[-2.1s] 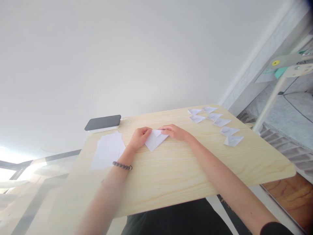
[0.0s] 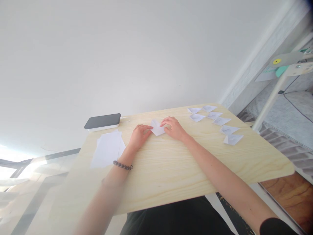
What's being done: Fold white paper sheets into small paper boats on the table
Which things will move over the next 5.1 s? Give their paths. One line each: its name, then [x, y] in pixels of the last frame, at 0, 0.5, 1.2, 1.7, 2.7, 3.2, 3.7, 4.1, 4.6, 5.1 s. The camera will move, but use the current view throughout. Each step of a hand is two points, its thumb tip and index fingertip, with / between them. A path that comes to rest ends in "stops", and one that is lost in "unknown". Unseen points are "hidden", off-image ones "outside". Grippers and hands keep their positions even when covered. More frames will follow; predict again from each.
left hand: [151, 131]/[153, 129] [154, 135]/[158, 128] [155, 137]/[160, 130] [156, 137]/[159, 132] [158, 138]/[160, 132] [158, 138]/[161, 131] [158, 138]/[159, 133] [158, 139]/[160, 133] stops
right hand: [167, 128]/[161, 128] [162, 126]/[162, 129] [162, 127]/[165, 129] [162, 127]/[165, 129] [164, 128]/[165, 123] [164, 128]/[165, 123] [161, 130]/[165, 123] [164, 127]/[166, 120] [171, 125]/[166, 118] [162, 129]/[164, 122]

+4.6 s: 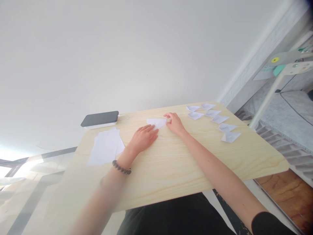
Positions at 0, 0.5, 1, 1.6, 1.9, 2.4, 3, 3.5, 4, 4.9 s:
left hand: [156, 136]/[158, 132] [157, 136]/[159, 133] [156, 136]/[159, 133] [156, 136]/[159, 134] [156, 136]/[159, 133] [152, 132]/[150, 124] [152, 133]/[151, 122] [153, 134]/[151, 126] [153, 132]/[148, 128] [153, 132]/[149, 128]
right hand: [169, 123]/[164, 116] [161, 127]/[162, 120] [160, 129]/[161, 120] [169, 123]/[163, 118] [166, 122]/[163, 118] [159, 131]/[157, 123] [158, 131]/[156, 122] [158, 130]/[157, 121] [158, 130]/[159, 124] [158, 130]/[162, 122]

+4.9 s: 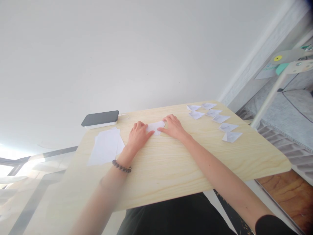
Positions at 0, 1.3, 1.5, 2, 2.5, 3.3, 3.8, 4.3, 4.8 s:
left hand: [153, 132]/[149, 128] [153, 131]/[149, 128] [152, 131]/[150, 126] [152, 132]/[149, 124] [156, 133]/[152, 125] [156, 134]/[155, 127] [154, 132]/[150, 122] [150, 126]/[146, 117] [150, 126]/[147, 116]
right hand: [159, 129]/[163, 122] [158, 130]/[156, 121] [158, 130]/[156, 122] [158, 131]/[158, 125] [160, 126]/[159, 120] [160, 130]/[158, 128] [160, 128]/[159, 128] [159, 128]/[158, 127] [161, 124]/[156, 120]

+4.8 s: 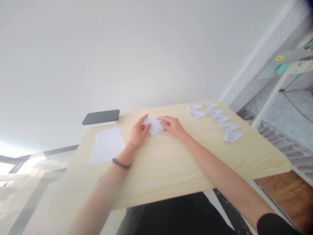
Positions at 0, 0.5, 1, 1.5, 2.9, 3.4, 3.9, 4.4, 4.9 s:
left hand: [151, 125]/[147, 115] [148, 124]/[146, 122] [150, 125]/[149, 120] [151, 125]/[153, 121] [153, 129]/[154, 124] [154, 133]/[153, 128] [152, 131]/[152, 129] [150, 131]/[152, 131] [152, 134]/[154, 134]
right hand: [161, 123]/[156, 119] [161, 127]/[158, 116] [160, 126]/[162, 116] [160, 126]/[160, 117] [161, 125]/[162, 124] [160, 132]/[158, 126] [159, 130]/[156, 128] [160, 130]/[157, 131] [159, 131]/[159, 131]

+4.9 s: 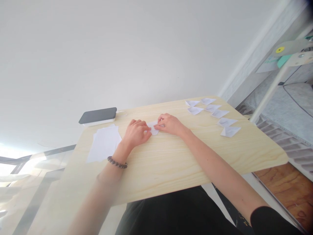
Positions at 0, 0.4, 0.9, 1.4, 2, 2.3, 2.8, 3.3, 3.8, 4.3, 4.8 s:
partly folded white paper: [153, 128] [153, 128] [153, 129] [152, 128] [151, 126] [151, 125] [152, 120] [152, 121] [153, 121] [154, 124] [154, 124]
left hand: [150, 131]/[152, 131] [149, 130]/[147, 131] [148, 129]/[145, 130] [145, 129]/[143, 127] [149, 128]/[146, 124] [150, 127]/[147, 121] [146, 120]/[149, 120] [146, 119]/[149, 123] [148, 121]/[152, 123] [150, 122]/[152, 123] [147, 122]/[152, 124]
right hand: [157, 128]/[157, 128] [159, 127]/[157, 126] [159, 127]/[158, 125] [159, 127]/[158, 125] [159, 125]/[158, 117] [158, 126]/[158, 126] [158, 120]/[159, 128] [158, 123]/[159, 131] [158, 121]/[162, 128] [159, 125]/[163, 132] [160, 124]/[160, 131]

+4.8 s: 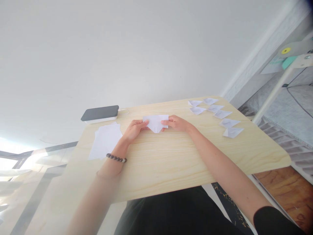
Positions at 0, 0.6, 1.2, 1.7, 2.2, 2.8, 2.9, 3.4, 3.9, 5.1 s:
left hand: [149, 120]/[154, 123] [151, 121]/[152, 121] [151, 124]/[149, 117] [148, 120]/[148, 118] [146, 121]/[145, 117] [147, 122]/[148, 118] [148, 122]/[148, 119] [145, 119]/[149, 120] [149, 122]/[146, 115] [150, 123]/[150, 120]
right hand: [162, 123]/[161, 130] [161, 126]/[162, 129] [161, 123]/[165, 127] [161, 122]/[166, 125] [161, 120]/[167, 125] [162, 117]/[166, 123] [162, 117]/[166, 123] [163, 117]/[165, 122] [161, 118]/[163, 122] [161, 121]/[164, 125]

